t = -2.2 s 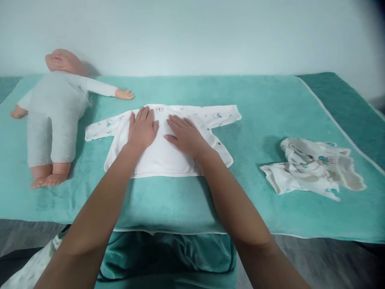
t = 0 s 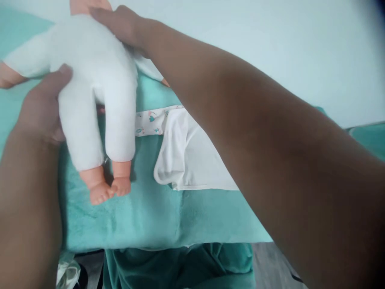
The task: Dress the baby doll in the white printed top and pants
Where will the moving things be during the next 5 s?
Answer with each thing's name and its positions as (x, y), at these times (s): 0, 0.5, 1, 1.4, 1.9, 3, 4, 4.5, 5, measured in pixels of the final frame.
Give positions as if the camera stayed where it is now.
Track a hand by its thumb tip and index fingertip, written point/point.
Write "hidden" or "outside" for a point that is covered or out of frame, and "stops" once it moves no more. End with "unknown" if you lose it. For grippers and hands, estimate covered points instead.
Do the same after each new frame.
baby doll: (91, 60) (245, 123) (240, 142) (239, 145) (256, 149) (249, 152) (227, 138) (234, 139) (239, 138)
white printed baby top: (208, 153) (208, 153) (208, 153) (200, 156) (207, 151) (210, 154) (231, 149) (232, 148) (247, 147)
left hand: (70, 71)/(87, 63) (239, 132)/(215, 122) (217, 132)/(204, 147) (191, 141)/(193, 133) (171, 110)/(171, 113) (191, 105)/(187, 111) (277, 85)/(273, 98) (212, 135)/(199, 145) (245, 128)/(244, 119)

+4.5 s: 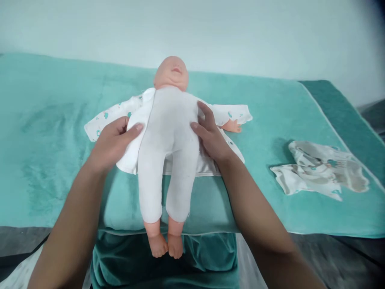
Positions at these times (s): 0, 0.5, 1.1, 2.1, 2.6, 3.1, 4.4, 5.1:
baby doll: (171, 128) (175, 127) (168, 135) (158, 132) (166, 127) (164, 131) stops
white printed baby top: (174, 136) (179, 134) (196, 141) (195, 134) (194, 130) (168, 129) (165, 129) (165, 128)
left hand: (144, 127)/(138, 137) (166, 117)/(169, 109) (217, 114)/(214, 106) (182, 107)/(190, 104) (197, 94)/(205, 97) (153, 86)/(159, 89) (109, 126)/(109, 127) (94, 129)/(98, 124)
right hand: (191, 123)/(196, 101) (191, 121)/(194, 108) (194, 131)/(186, 113) unknown

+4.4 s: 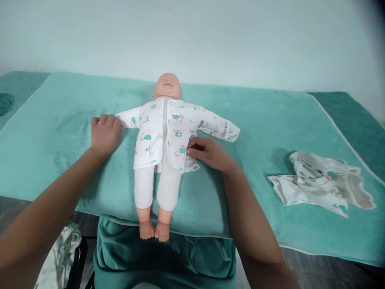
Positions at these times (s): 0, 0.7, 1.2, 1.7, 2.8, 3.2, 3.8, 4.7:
baby doll: (164, 135) (164, 135) (163, 135) (170, 120) (169, 121) (165, 126) stops
white printed baby top: (166, 133) (168, 132) (166, 133) (173, 118) (167, 120) (167, 122) (145, 130) (145, 130)
white printed baby pants: (322, 183) (322, 183) (322, 183) (322, 183) (322, 183) (322, 183) (287, 191) (132, 224)
left hand: (121, 129)/(122, 129) (110, 131)/(113, 127) (138, 132)/(141, 132) unknown
right hand: (186, 149)/(189, 152) (183, 147)/(191, 156) (185, 134)/(193, 143) (189, 137)/(189, 122) (190, 146)/(191, 142) (207, 137)/(210, 140) unknown

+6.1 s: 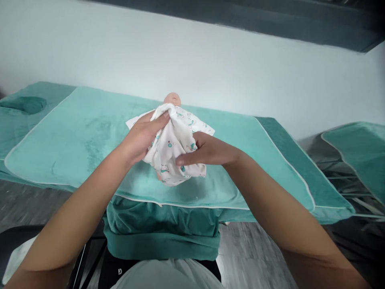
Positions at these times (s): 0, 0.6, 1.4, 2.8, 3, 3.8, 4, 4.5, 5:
white printed baby pants: (172, 146) (174, 152) (161, 206) (180, 162) (182, 157) (187, 146) (181, 144) (175, 133) (174, 130)
left hand: (172, 108)/(175, 116) (177, 123)/(178, 120) unknown
right hand: (177, 159)/(175, 155) (176, 145)/(169, 145) (175, 199)/(174, 198) (189, 149)/(186, 147) (188, 144)/(184, 143) unknown

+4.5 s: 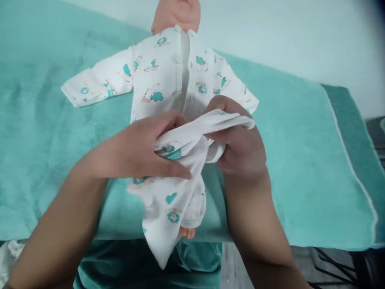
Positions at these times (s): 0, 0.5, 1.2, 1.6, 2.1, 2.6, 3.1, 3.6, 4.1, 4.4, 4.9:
white printed baby pants: (177, 181) (176, 180) (180, 179) (165, 176) (167, 221) (159, 229) (157, 220) (147, 204) (158, 188) (158, 186) (167, 198)
left hand: (193, 164)/(182, 141) (181, 153)/(172, 150) (184, 174)/(175, 153) (170, 146)/(164, 146) (163, 237)/(156, 199) (139, 259)/(132, 227) (126, 224)/(127, 204) (119, 175)/(118, 182) (123, 143)/(122, 148) (129, 127)/(128, 132) (142, 145)/(133, 134)
right hand: (196, 130)/(208, 135) (177, 159)/(181, 150) (188, 162)/(187, 152) (175, 189)/(170, 169) (164, 183)/(168, 186) (161, 191)/(164, 183) (157, 189)/(165, 189) (159, 204)/(165, 187) (161, 165)/(155, 159) (160, 167)/(157, 157) (188, 153)/(186, 158)

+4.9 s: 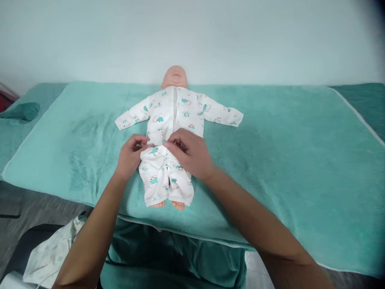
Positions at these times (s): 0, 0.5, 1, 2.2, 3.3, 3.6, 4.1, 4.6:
white printed baby top: (175, 115) (173, 113) (177, 114) (167, 111) stops
white printed baby pants: (165, 173) (169, 173) (169, 173) (167, 172) (166, 165) (165, 164) (165, 157) (167, 158)
left hand: (152, 144)/(148, 140) (163, 139)/(163, 134) (118, 135)/(115, 135) (148, 151)/(145, 150) (152, 132)/(150, 133) (151, 133)/(150, 134) (147, 121)/(146, 129) (153, 129)/(154, 126)
right hand: (167, 141)/(170, 146) (178, 136)/(183, 127) (183, 127)/(184, 133) (190, 153)/(192, 148) (190, 157)/(196, 155) (193, 143)/(198, 148) (191, 110)/(200, 118) (188, 125)/(192, 128)

